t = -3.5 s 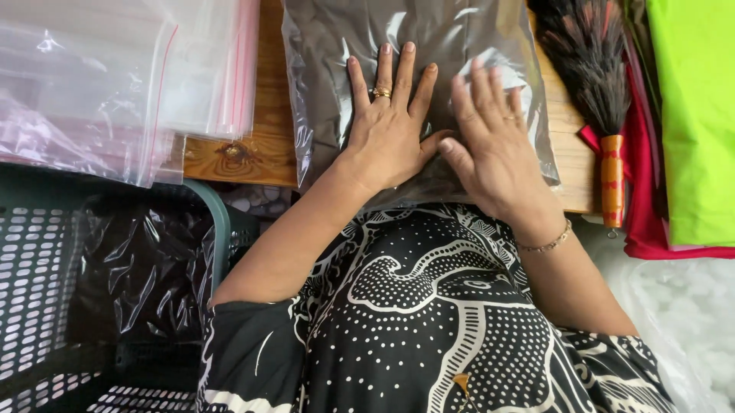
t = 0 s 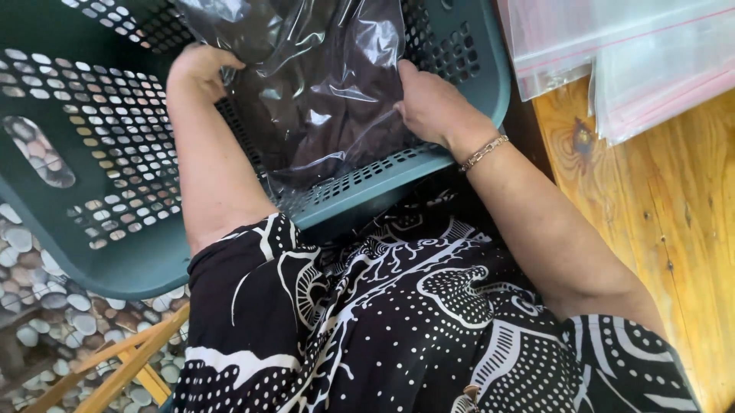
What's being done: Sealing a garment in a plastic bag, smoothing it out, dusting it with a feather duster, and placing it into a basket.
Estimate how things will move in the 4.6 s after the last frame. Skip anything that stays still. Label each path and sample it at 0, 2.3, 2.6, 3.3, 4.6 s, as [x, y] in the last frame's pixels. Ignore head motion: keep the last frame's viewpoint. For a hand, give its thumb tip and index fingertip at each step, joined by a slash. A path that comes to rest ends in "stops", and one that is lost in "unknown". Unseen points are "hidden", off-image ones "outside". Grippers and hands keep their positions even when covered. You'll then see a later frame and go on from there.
brown garment in clear plastic bag: [316, 80] [333, 49] [325, 51] [319, 57] [325, 41]
right hand: [396, 105]/[401, 84] [386, 128]/[418, 135] [381, 128]/[420, 142] [386, 128]/[421, 139] [396, 132]/[420, 135]

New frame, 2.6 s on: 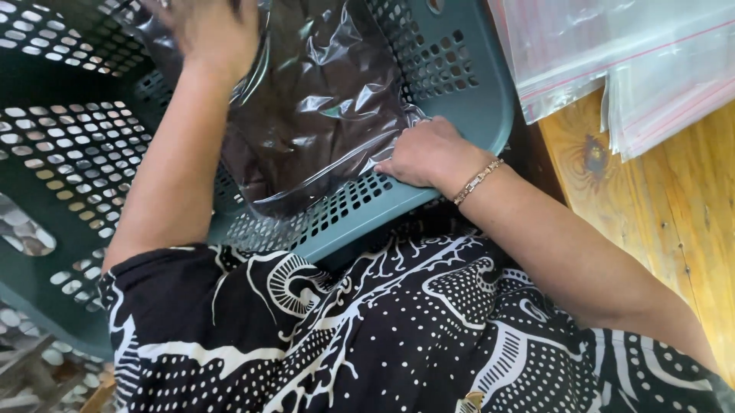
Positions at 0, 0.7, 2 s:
right hand: [370, 165]/[413, 170] [375, 164]/[415, 167] [387, 163]/[413, 159]

